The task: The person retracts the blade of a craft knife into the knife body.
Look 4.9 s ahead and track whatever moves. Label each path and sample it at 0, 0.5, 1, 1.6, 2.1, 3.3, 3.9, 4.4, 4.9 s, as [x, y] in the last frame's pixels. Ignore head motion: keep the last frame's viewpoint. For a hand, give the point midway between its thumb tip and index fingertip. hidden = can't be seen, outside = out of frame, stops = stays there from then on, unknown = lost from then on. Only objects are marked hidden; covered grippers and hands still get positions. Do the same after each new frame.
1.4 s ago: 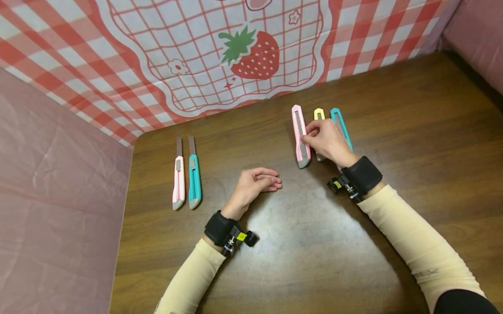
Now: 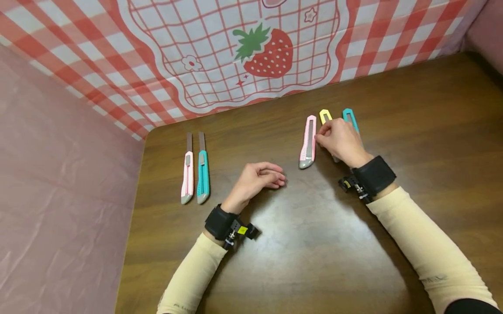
pink craft knife: [308, 142] [311, 125] stops
teal craft knife: [204, 171] [203, 172] [205, 168] [216, 155] [252, 150] [292, 146] stops
left hand: [283, 172] [208, 153] [211, 166] [222, 153] [258, 154] [296, 182] stops
right hand: [321, 136] [319, 131] [313, 132] [308, 138] [294, 147] [298, 131] [299, 139] stops

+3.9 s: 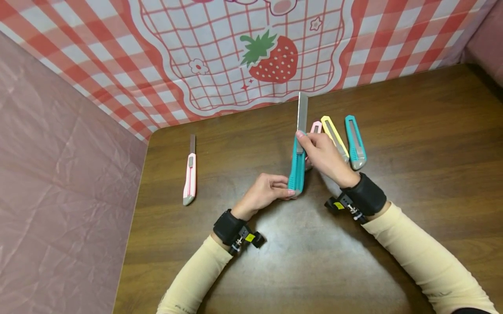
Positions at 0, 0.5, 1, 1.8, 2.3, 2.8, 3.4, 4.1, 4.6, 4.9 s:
right hand: [302, 143] [307, 143] [305, 145] [303, 145] [305, 148] [302, 148] [297, 147] [300, 152] stops

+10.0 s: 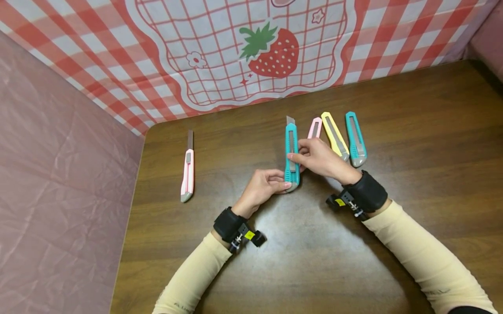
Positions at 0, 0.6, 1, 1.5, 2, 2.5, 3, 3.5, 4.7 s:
teal craft knife: [292, 156] [293, 156] [291, 156] [291, 157] [291, 157] [290, 157] [292, 157] [291, 157] [288, 142]
right hand: [294, 157] [296, 161] [295, 163] [293, 164] [293, 165] [294, 165] [297, 167] [296, 168] [295, 145]

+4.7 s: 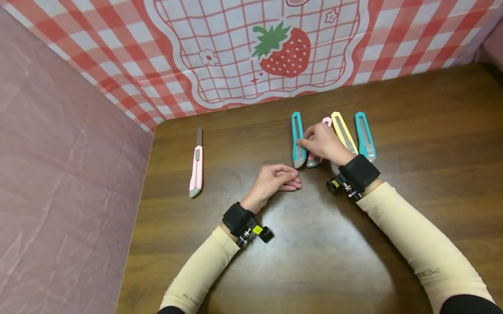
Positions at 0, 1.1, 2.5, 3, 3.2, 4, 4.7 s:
pink craft knife: [197, 166] [197, 166] [196, 166] [206, 157] [234, 153] [283, 163] [299, 146]
left hand: [301, 173] [299, 174] [205, 163] [214, 150] [242, 148] [291, 164] [295, 181]
right hand: [304, 144] [311, 141] [294, 149] [295, 150] [293, 152] [291, 152] [306, 134]

